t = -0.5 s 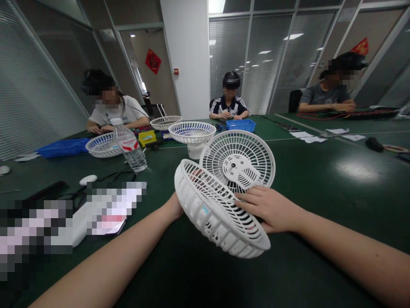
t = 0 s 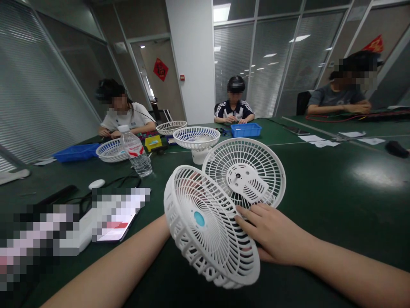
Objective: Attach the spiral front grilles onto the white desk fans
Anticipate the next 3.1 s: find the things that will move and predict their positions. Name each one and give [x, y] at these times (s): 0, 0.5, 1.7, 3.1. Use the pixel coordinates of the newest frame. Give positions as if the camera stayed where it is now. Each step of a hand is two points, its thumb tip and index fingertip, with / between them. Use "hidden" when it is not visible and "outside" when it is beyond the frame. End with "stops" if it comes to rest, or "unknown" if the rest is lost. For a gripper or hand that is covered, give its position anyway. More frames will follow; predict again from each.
white spiral front grille with blue center: [209, 224] [227, 214] [241, 179] [233, 183]
right hand: [244, 246]/[236, 220] [256, 244]/[243, 216] [287, 189]/[279, 163] [284, 191]/[283, 169]

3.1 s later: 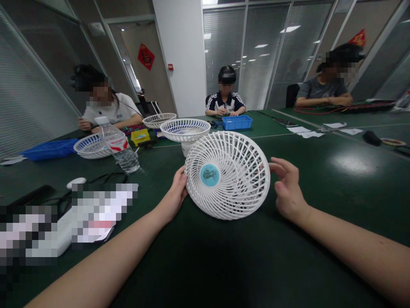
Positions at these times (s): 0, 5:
white spiral front grille with blue center: [223, 175] [274, 151]
white desk fan body with rear grille: [232, 171] [359, 138]
right hand: [272, 181]/[271, 159] [311, 150]/[312, 144]

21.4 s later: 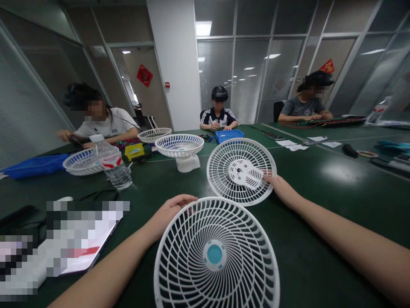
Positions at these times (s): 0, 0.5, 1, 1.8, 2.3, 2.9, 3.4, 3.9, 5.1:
white spiral front grille with blue center: [215, 257] [234, 265] [229, 188] [223, 183] [223, 183] [224, 184] [224, 184] [224, 183] [216, 191]
white desk fan body with rear grille: [242, 172] [226, 177] [222, 163] [224, 180] [223, 182] [226, 184] [226, 183] [225, 183] [220, 191]
left hand: [190, 209]/[197, 202] [197, 240]/[206, 211] [194, 206]/[197, 204] [193, 204]/[185, 181] [197, 214]/[188, 180] [195, 209]/[190, 181] [194, 208]/[190, 180] [192, 206]/[187, 179] [179, 190]/[184, 188]
right hand: [263, 176]/[255, 172] [255, 189]/[246, 181] [253, 192]/[244, 185] [255, 202]/[259, 167] [256, 200]/[259, 170] [259, 201]/[259, 173] [258, 201]/[260, 175] [263, 182]/[251, 174] [241, 226]/[230, 202]

